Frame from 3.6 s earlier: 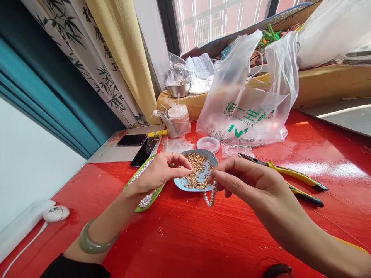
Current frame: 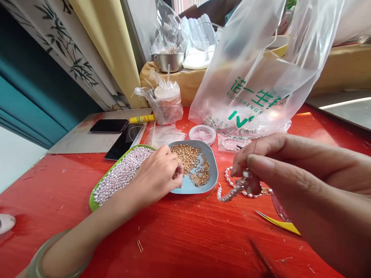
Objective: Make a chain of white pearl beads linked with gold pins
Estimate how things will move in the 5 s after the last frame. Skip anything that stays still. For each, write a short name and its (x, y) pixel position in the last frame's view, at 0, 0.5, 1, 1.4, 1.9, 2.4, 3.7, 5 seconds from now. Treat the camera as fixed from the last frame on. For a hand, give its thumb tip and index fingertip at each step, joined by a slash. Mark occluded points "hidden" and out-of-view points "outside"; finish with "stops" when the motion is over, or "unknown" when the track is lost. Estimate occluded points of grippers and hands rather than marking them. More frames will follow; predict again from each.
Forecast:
white pearl and gold bead chain: (233, 192) hidden hidden hidden hidden hidden (217, 234) (217, 227)
left hand: (178, 172)/(179, 177) (194, 187)/(187, 182) unknown

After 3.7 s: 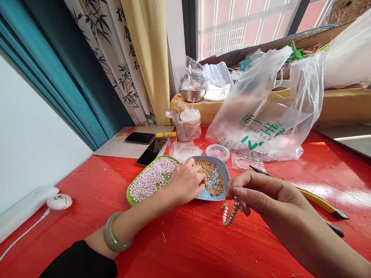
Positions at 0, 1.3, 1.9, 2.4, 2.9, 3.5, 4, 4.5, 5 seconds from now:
white pearl and gold bead chain: (231, 214) (231, 215) (229, 215) (231, 218) (230, 220) (228, 214) (222, 198) (226, 196) (227, 197)
left hand: (205, 182)/(205, 188) (204, 164)/(200, 167) (208, 171)/(207, 169) (220, 177)/(217, 174) (223, 179)/(218, 174) (222, 178)/(219, 174) (226, 180)/(229, 177) (226, 184)/(229, 169) (218, 189)/(222, 165)
right hand: (227, 188)/(230, 200) (221, 189)/(224, 201) (219, 191)/(222, 203) (221, 199)/(228, 210) (220, 205)/(227, 215) (218, 196)/(221, 208) (223, 192)/(224, 201) (231, 189)/(229, 186) (234, 195)/(232, 182)

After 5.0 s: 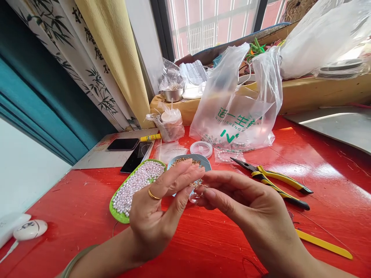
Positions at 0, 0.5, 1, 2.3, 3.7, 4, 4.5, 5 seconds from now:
white pearl and gold bead chain: (196, 193) (206, 191) (205, 199) (186, 232) (180, 237) (176, 237) (178, 237) (174, 235)
left hand: (190, 186)/(189, 162) (205, 187)/(199, 187) (200, 184)/(206, 181) (199, 191)/(199, 194) (201, 188)/(199, 192) (203, 190)/(202, 195) (203, 195)/(202, 201) (200, 195)/(199, 200)
right hand: (201, 190)/(200, 177) (207, 179)/(207, 177) (210, 176)/(206, 180) (205, 180)/(195, 187) (212, 187)/(201, 190) (214, 189)/(198, 192) (220, 189)/(204, 192) (217, 194)/(213, 207)

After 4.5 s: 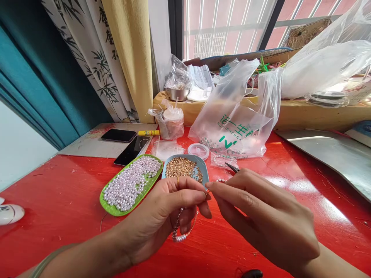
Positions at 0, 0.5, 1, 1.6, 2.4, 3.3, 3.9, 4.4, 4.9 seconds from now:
left hand: (207, 194)/(206, 199) (205, 193)/(203, 198) (202, 196)/(201, 198) (206, 200)/(205, 206) (208, 213)/(208, 215) (211, 210)/(210, 217) (209, 220)/(212, 217) (213, 223)/(214, 219) (214, 221)/(214, 219)
right hand: (224, 190)/(208, 191) (222, 194)/(214, 206) (216, 200)/(210, 206) (218, 194)/(218, 220) (239, 219)/(223, 236) (223, 206)/(231, 234) (222, 211)/(228, 239) (229, 211)/(233, 240) (231, 213)/(236, 242)

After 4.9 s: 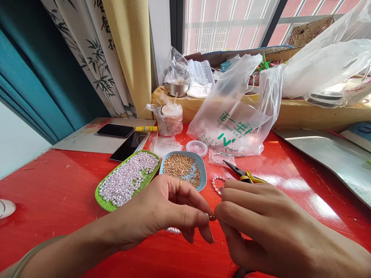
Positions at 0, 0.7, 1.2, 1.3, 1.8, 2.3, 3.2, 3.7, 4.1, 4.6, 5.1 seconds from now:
white pearl and gold bead chain: (174, 229) (174, 232) (178, 228) (178, 229) (182, 231) (185, 230) (183, 220) (183, 221) (183, 220) (184, 218) (187, 217)
left hand: (212, 218)/(212, 216) (213, 216)/(211, 217) (213, 210)/(209, 207) (214, 211)/(206, 198) (211, 210)/(202, 206) (208, 204)/(200, 201) (207, 193)/(201, 189) (207, 196)/(203, 194) (205, 196)/(203, 194) (204, 194)/(202, 193) (205, 193)/(200, 193)
right hand: (229, 210)/(233, 239) (231, 209)/(236, 240) (224, 202)/(230, 230) (223, 200)/(227, 225) (216, 202)/(223, 226) (218, 198)/(225, 223) (225, 186)/(209, 185) (213, 190)/(208, 192) (217, 190)/(211, 201) (209, 186)/(202, 190) (214, 197)/(191, 180)

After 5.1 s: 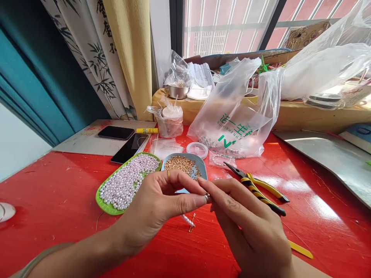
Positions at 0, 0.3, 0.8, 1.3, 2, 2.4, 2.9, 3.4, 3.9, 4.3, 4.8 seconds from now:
white pearl and gold bead chain: (189, 220) (182, 216) (186, 221) (195, 224) (195, 226) (190, 222) (185, 235) (185, 230) stops
yellow tweezers: (299, 249) (299, 249) (299, 249) (299, 249) (277, 226) hidden hidden (233, 209) (227, 192) (222, 211) (220, 216)
left hand: (207, 196)/(202, 196) (204, 188)/(196, 180) (206, 190)/(205, 165) (208, 194)/(200, 172) (207, 198)/(199, 177) (206, 200)/(201, 180) (213, 208)/(204, 200) (216, 206)/(205, 200) (211, 203)/(201, 198) (213, 214)/(205, 204) (214, 215)/(207, 209)
right hand: (216, 199)/(193, 183) (216, 203)/(192, 181) (222, 185)/(208, 163) (268, 193)/(267, 197) (256, 212)/(252, 208) (210, 198)/(212, 205) (206, 208)/(217, 206) (207, 202)/(219, 209) (232, 186)/(216, 206) (223, 202)/(219, 212) (221, 209)/(223, 222)

